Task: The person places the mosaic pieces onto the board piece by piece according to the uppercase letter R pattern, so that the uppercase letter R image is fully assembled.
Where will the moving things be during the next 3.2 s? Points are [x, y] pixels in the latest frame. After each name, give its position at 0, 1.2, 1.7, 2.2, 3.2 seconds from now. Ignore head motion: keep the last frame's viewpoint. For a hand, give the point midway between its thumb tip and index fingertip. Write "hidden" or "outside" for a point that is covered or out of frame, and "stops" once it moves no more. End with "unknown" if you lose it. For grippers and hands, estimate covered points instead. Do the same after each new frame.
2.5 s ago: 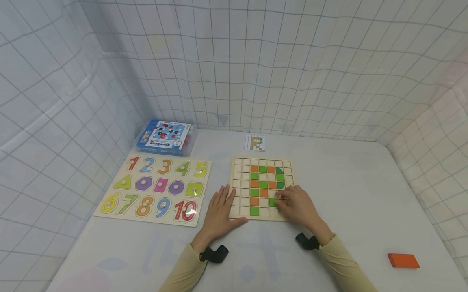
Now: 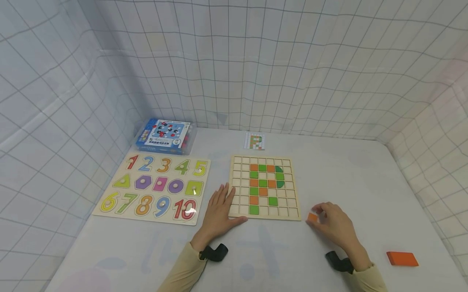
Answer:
orange square mosaic tile: [312, 217] [312, 217] [297, 211] [285, 210] [283, 212]
right hand: [304, 216] [301, 217] [289, 209] [276, 210] [276, 211]

